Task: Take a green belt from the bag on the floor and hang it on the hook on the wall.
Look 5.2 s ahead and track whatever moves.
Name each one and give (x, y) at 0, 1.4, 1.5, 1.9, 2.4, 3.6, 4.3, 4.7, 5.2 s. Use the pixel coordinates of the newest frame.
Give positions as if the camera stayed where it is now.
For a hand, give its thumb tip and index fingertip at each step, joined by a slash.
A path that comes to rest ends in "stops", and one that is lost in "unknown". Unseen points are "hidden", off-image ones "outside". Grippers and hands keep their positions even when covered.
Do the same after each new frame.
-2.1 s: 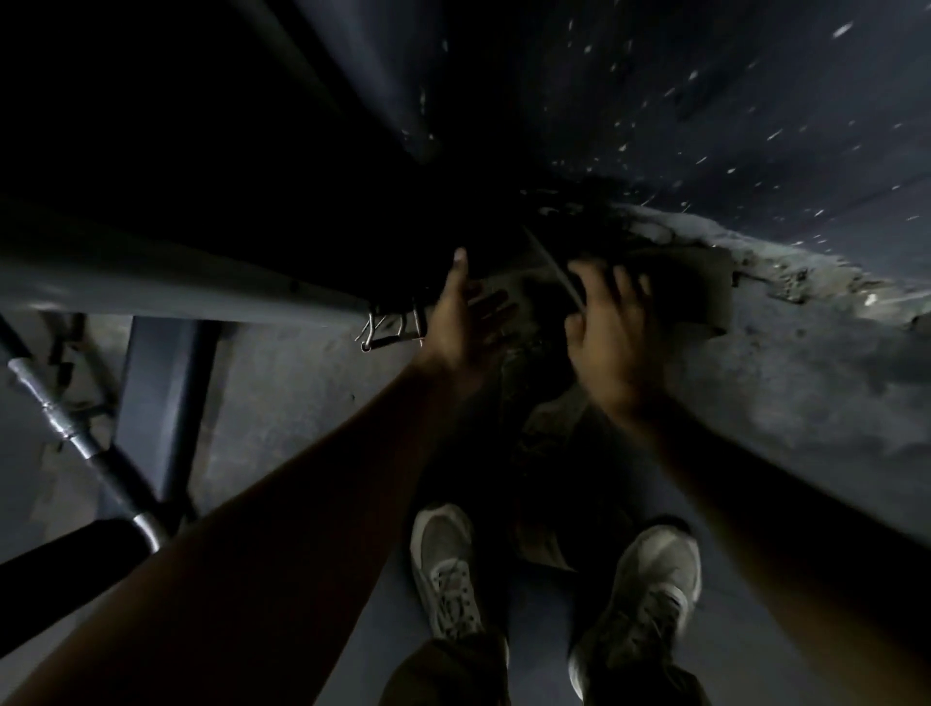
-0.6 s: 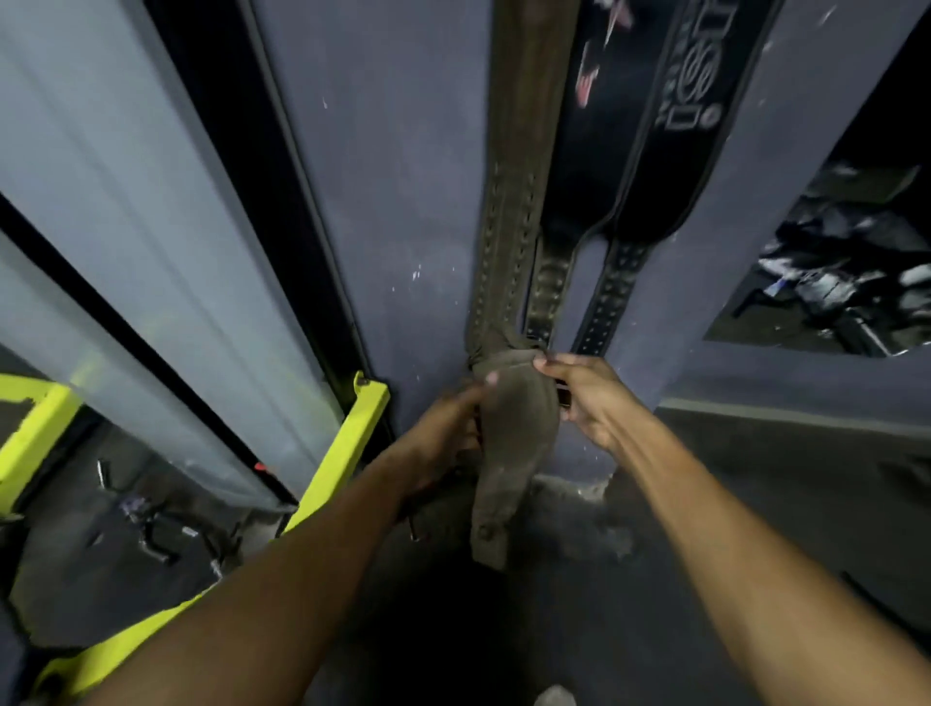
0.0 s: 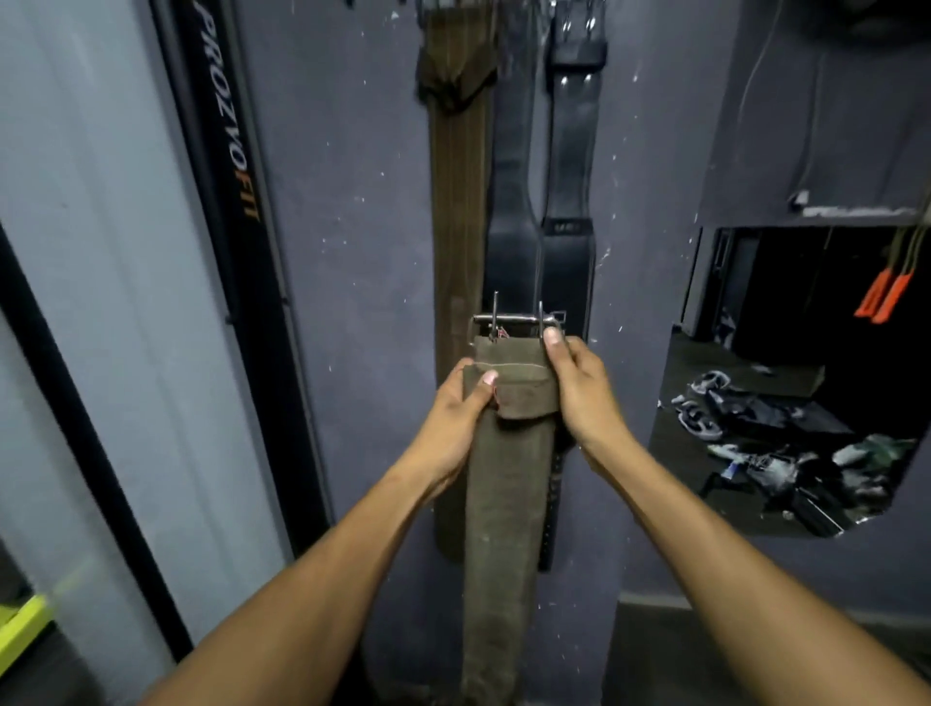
green canvas belt with floppy loop: (509, 509) (505, 395) (506, 398) (510, 408) (499, 421) (475, 403) (426, 240) (436, 205) (456, 231)
left hand: (494, 373)/(506, 368) (486, 426)/(496, 418) (484, 463)/(491, 451) (487, 461)/(495, 438) (456, 213)/(478, 229) (437, 185)/(464, 203) (373, 24)/(372, 36) (374, 5)/outside (378, 84)/(399, 111)
right hand: (548, 330)/(529, 352) (515, 76)/(517, 112) (516, 71)/(518, 106) (528, 99)/(532, 130) (497, 286)/(487, 297) (522, 184)/(485, 202) (412, 26)/outside outside (409, 84)/(425, 53)

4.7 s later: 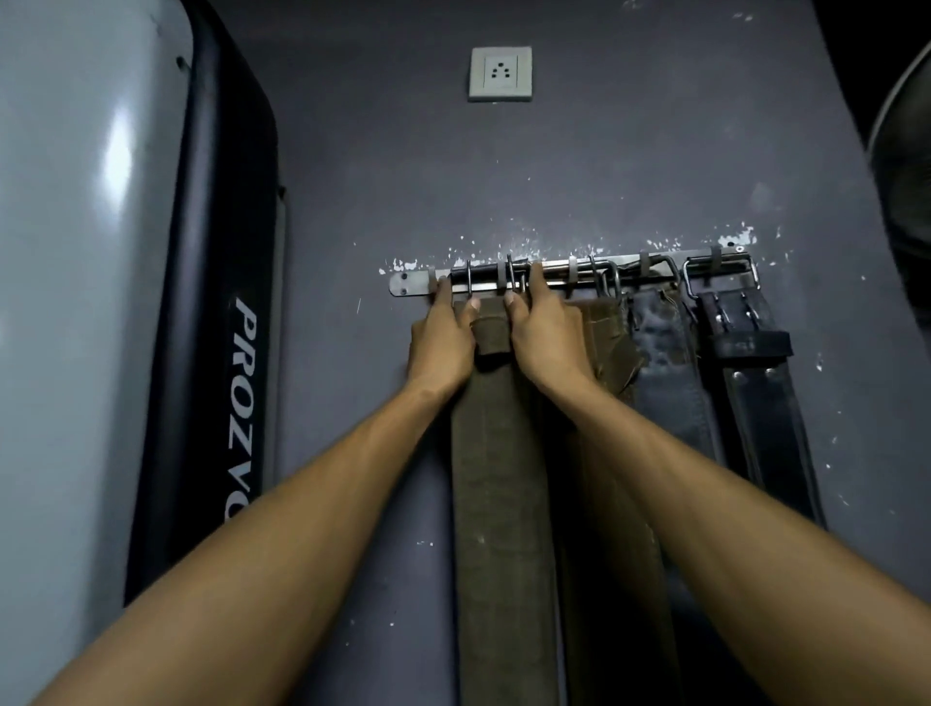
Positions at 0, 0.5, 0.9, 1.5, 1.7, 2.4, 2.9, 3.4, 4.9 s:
green canvas belt with floppy loop: (503, 509) (544, 557) (559, 643) outside outside hidden hidden hidden hidden
left hand: (471, 296)/(466, 286) (481, 381)/(503, 412) (516, 525)/(534, 532) outside outside unknown
right hand: (515, 289)/(535, 262) (532, 381)/(546, 344) (559, 535)/(550, 513) outside outside unknown

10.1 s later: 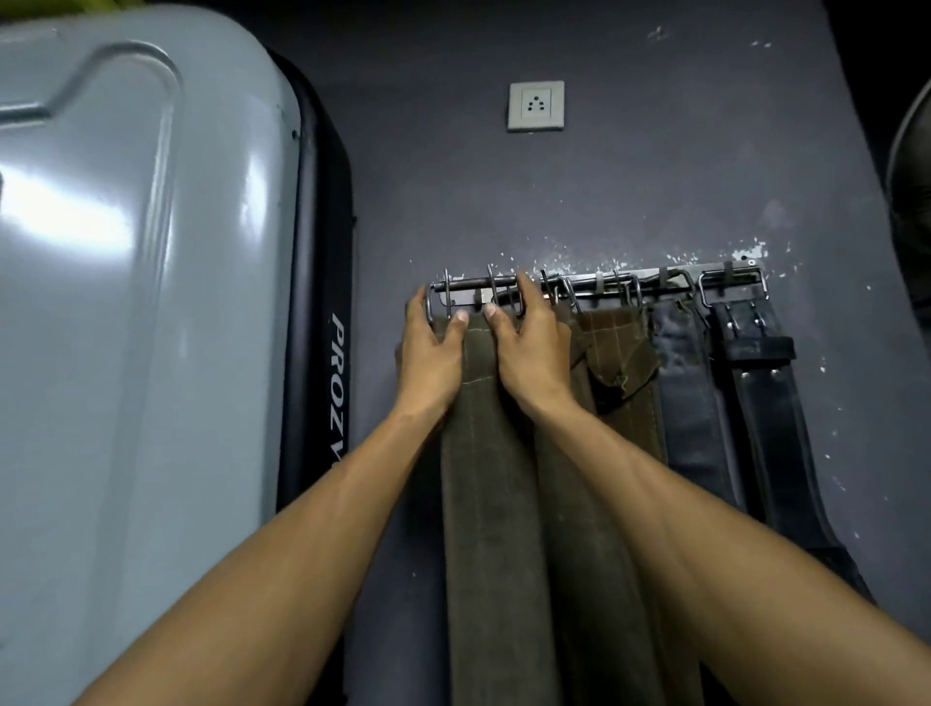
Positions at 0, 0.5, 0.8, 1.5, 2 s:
green canvas belt with pale stitching: (492, 509) (475, 491) (488, 508) (495, 595) (515, 692)
left hand: (462, 310)/(426, 281) (449, 320)/(433, 303) (454, 379)/(464, 405) (467, 557)/(492, 569) outside
right hand: (491, 303)/(522, 270) (471, 314)/(487, 295) (484, 378)/(508, 343) (510, 589)/(503, 588) outside

